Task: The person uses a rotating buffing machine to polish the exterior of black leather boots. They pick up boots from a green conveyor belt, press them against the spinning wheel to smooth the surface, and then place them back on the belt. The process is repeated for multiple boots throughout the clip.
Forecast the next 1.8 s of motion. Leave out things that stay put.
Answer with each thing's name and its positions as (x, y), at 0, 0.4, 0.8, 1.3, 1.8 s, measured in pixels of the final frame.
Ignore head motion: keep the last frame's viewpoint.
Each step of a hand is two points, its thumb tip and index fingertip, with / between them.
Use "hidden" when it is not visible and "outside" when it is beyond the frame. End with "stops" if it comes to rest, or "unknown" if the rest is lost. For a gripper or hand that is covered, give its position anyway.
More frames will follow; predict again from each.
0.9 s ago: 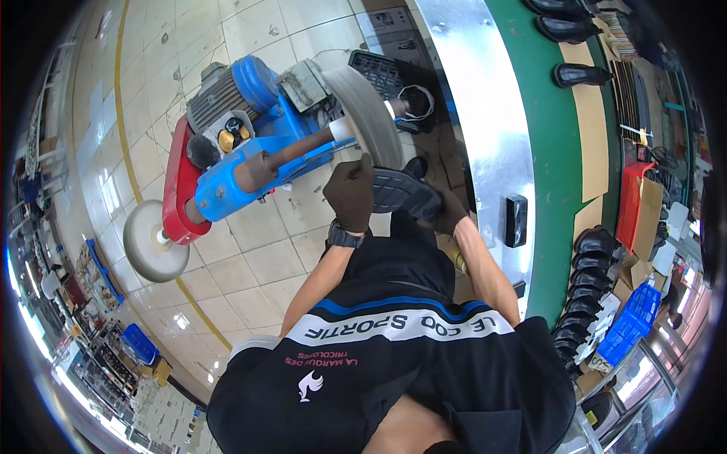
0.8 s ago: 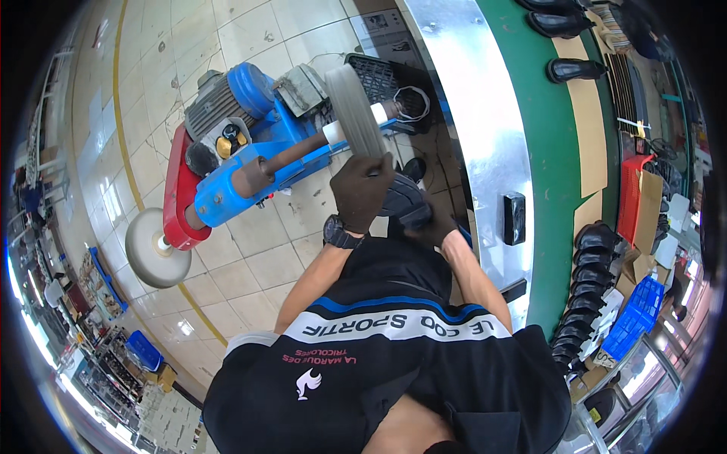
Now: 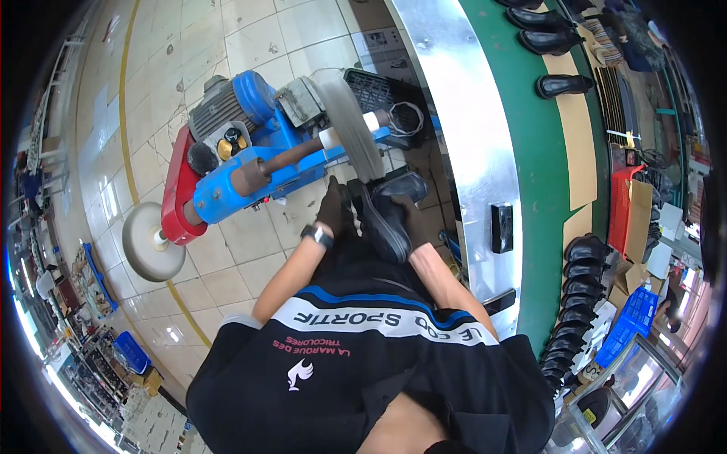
black leather boot: (387, 213) (376, 210) (379, 219) (392, 221) (404, 213)
left hand: (351, 179)/(347, 173) (351, 177)/(365, 174) (350, 205)/(350, 187) (376, 204)/(373, 187) (350, 158)/(382, 163)
right hand: (393, 199)/(378, 199) (377, 194)/(364, 197) (382, 265)/(405, 209) (399, 234)/(400, 213) (427, 220)/(422, 203)

